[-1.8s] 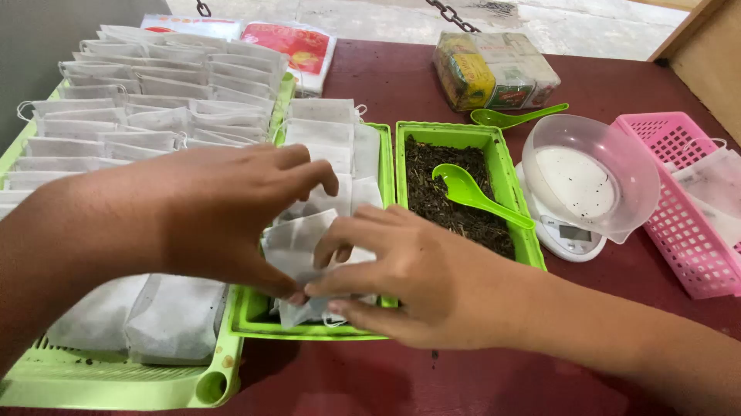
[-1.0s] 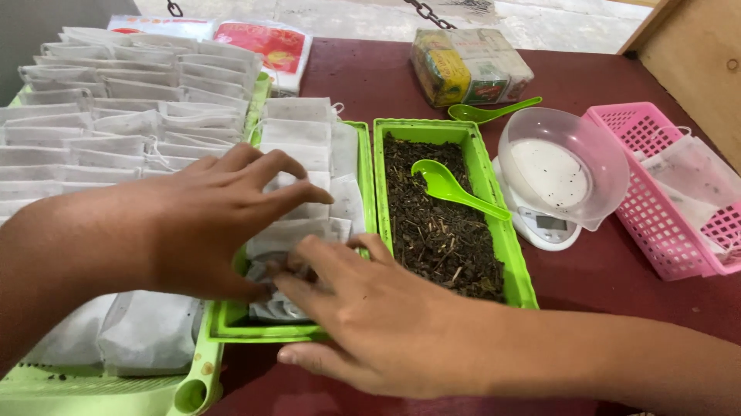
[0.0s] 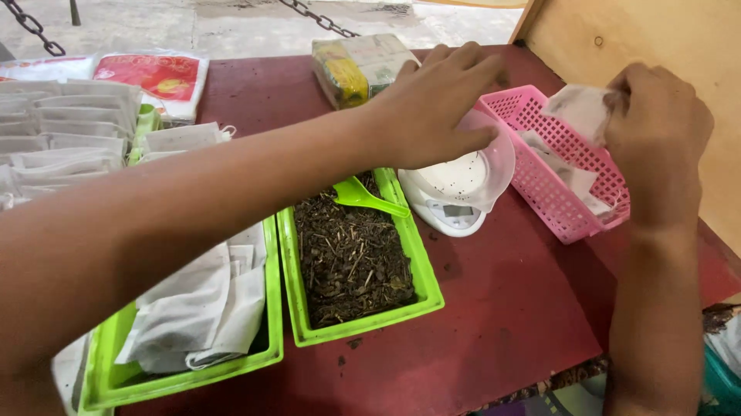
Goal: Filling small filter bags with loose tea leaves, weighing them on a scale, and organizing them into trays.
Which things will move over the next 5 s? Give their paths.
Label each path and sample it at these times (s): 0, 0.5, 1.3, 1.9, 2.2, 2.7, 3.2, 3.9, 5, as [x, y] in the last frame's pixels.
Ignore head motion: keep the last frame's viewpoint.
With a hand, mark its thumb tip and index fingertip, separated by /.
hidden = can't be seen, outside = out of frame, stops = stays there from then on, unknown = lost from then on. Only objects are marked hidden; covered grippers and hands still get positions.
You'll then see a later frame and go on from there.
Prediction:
white filter bag: [581, 112] [437, 134] [280, 183] [312, 202] [311, 197] [289, 189] [284, 185] [276, 184] [283, 185]
green plastic spoon: [366, 198] [366, 198] [366, 198] [372, 196] [375, 196] [381, 194] [357, 174] [364, 215] [377, 209]
left hand: [492, 133]/[494, 93] [436, 112]/[419, 114] [308, 190]/[304, 185] [360, 248]/[351, 134] [347, 230]/[346, 173] [326, 225]/[331, 164] [324, 222]/[326, 158] [324, 218]/[316, 164] [325, 217]/[322, 168]
right hand: [629, 103]/[613, 99] [461, 145]/[460, 127] [342, 183]/[337, 168] [354, 216]/[347, 195] [357, 208]/[350, 185] [373, 208]/[376, 180] [369, 177]/[367, 171] [369, 182]/[380, 192] [394, 157]/[408, 177]

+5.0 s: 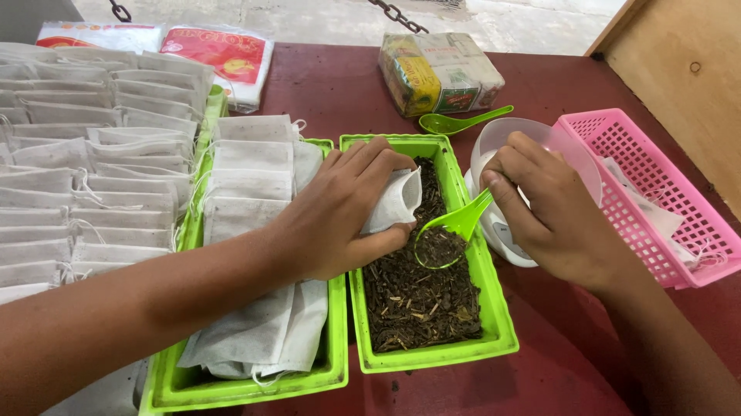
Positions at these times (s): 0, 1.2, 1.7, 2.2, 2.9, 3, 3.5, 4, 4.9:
white filter bag: [396, 200] [393, 210] [387, 174] [383, 172] [448, 170] [438, 175] [437, 178] [459, 179] [542, 159]
green plastic spoon: [456, 225] [434, 197] [469, 151] [430, 210] [444, 224] stops
left hand: [409, 230]/[412, 177] [415, 231]/[417, 189] [413, 193]/[415, 163] [377, 162]/[421, 150] [436, 223]/[436, 173] [433, 218]/[438, 163] [429, 221]/[431, 162] [446, 198]/[449, 177] [520, 167]/[529, 144]
right hand: [489, 174]/[498, 196] [452, 208]/[457, 189] [517, 179]/[528, 204] [458, 206]/[468, 210] [467, 199]/[455, 171] [461, 197]/[446, 185] [450, 212]/[444, 164] [469, 207]/[474, 203] [545, 182]/[557, 161]

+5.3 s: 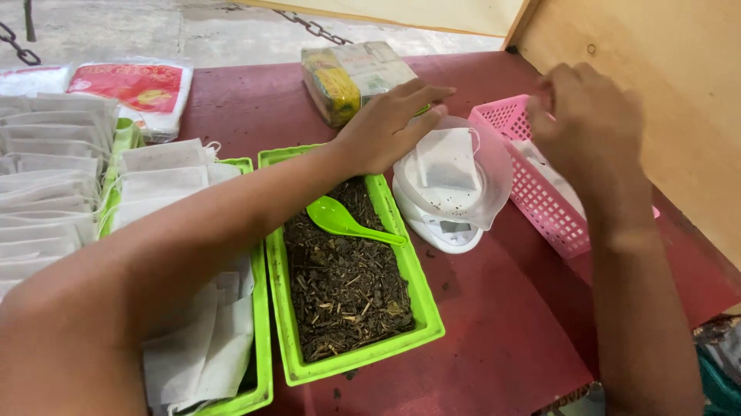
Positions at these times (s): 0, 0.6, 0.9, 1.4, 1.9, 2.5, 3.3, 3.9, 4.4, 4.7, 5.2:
white filter bag: [446, 159] [446, 159] [446, 159] [446, 159] [446, 159] [443, 164] [254, 278] [191, 213] [189, 212] [201, 217] [199, 219]
left hand: [444, 109]/[458, 91] [439, 106]/[424, 127] [438, 104]/[420, 128] [439, 107]/[426, 132] [440, 107]/[434, 145] [446, 115]/[435, 102] [244, 255]/[252, 231] [182, 241]/[153, 170] [182, 242]/[171, 196] [199, 243]/[186, 217] [204, 227]/[179, 204]
right hand: [542, 98]/[546, 96] [530, 121]/[538, 138] [520, 130]/[542, 148] [512, 134]/[530, 148] [551, 110]/[543, 126] [472, 154]/[475, 148] [308, 241]/[298, 253] [199, 171]/[183, 182] [214, 165]/[199, 162] [237, 214]/[224, 211] [225, 210]/[224, 197]

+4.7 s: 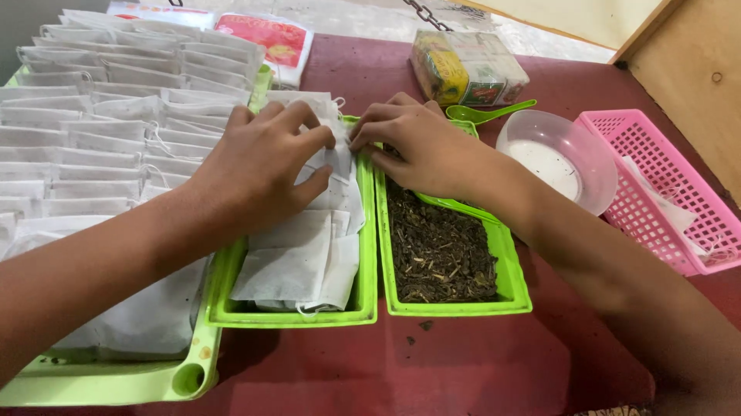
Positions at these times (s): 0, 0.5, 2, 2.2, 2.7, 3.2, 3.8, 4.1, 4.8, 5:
white filter bag: [333, 153] [334, 154] [315, 134] stops
white filter bag: hidden hidden hidden [677, 199] [678, 141] [633, 127] [485, 176] [458, 163] [447, 186] [460, 180]
left hand: [328, 174]/[321, 150] [339, 160]/[322, 137] [685, 178]/[657, 183] [667, 180]/[634, 183] [661, 150]/[661, 102] [619, 105]/[583, 100] [486, 176]/[475, 160] [477, 152]/[497, 147] [459, 149]/[516, 95] [487, 209]/[520, 102]
right hand: [364, 156]/[351, 153] [360, 149]/[360, 138] [673, 206]/[703, 215] [695, 216]/[702, 197] [701, 135]/[704, 128] [713, 105]/[726, 51] [501, 156]/[501, 143] [503, 186]/[502, 185] [479, 190]/[481, 179] [489, 187]/[504, 188]

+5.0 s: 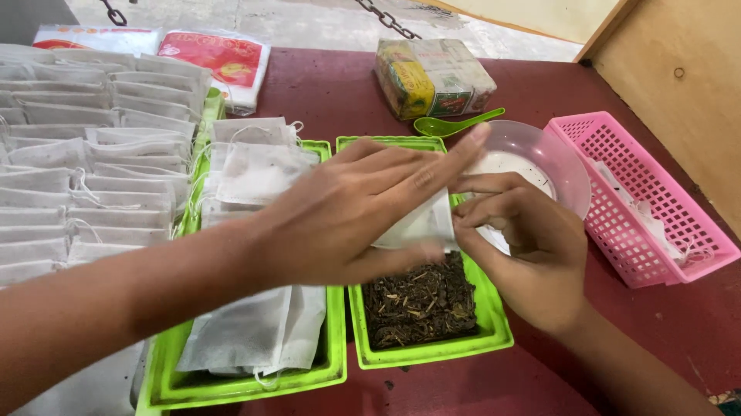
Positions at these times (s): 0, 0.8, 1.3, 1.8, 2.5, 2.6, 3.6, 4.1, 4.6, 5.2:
white filter bag: [419, 223] [422, 203] [412, 221] [419, 195] [407, 199] [406, 199] [398, 194] [398, 188] [398, 189] [393, 183]
green plastic spoon: [437, 232] [437, 232] [437, 232] [437, 232] [437, 232] [436, 234] [433, 211] [437, 226] [430, 252] [421, 238]
left hand: [448, 259]/[472, 144] [394, 234]/[429, 121] [417, 260]/[436, 174] [414, 214]/[443, 134] [399, 223]/[431, 153] [397, 218]/[430, 154] [388, 204]/[417, 143] [379, 203]/[416, 138] [392, 204]/[418, 140] [386, 207]/[409, 135]
right hand: [453, 223]/[469, 225] [450, 220]/[451, 200] [439, 223]/[446, 205] [457, 213]/[455, 208] [455, 245]/[456, 233] [450, 249]/[454, 232] [470, 218]/[471, 202] [506, 205]/[473, 202] [463, 237]/[443, 230] [451, 220]/[447, 219]

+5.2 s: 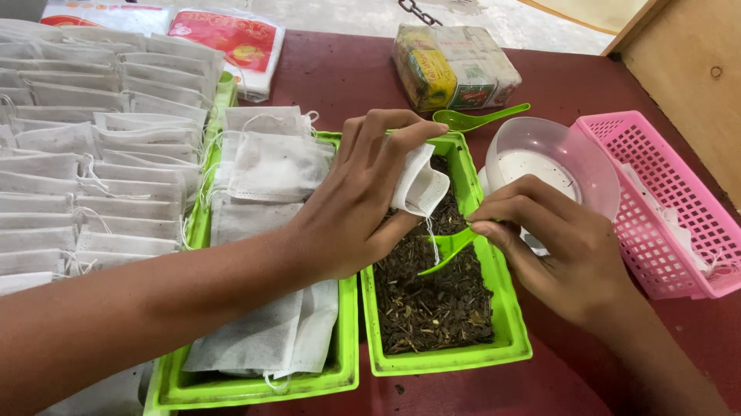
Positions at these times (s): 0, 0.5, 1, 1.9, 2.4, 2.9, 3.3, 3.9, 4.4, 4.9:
white filter bag: [419, 183] [420, 182] [424, 191] [417, 202] [421, 205] [419, 208] [415, 218] [409, 200] [442, 240] [481, 200]
green plastic spoon: [452, 246] [483, 195] [493, 187] [473, 206] [470, 217] [450, 223] [447, 223] [491, 177] [423, 219] [423, 219]
left hand: [409, 207]/[441, 133] [410, 213]/[435, 131] [414, 218]/[446, 147] [432, 232]/[445, 171] [430, 232]/[445, 174] [425, 225]/[454, 193] [439, 241]/[465, 186] [438, 213]/[439, 161] [489, 263]/[481, 191] [459, 253]/[438, 219]
right hand: [479, 225]/[475, 224] [518, 175]/[522, 175] [549, 155]/[556, 159] [527, 212]/[541, 200] [492, 260]/[518, 243] [486, 295]/[479, 277] [496, 285]/[491, 278] [517, 201]/[520, 209] [443, 284]/[461, 217] [512, 203]/[522, 218]

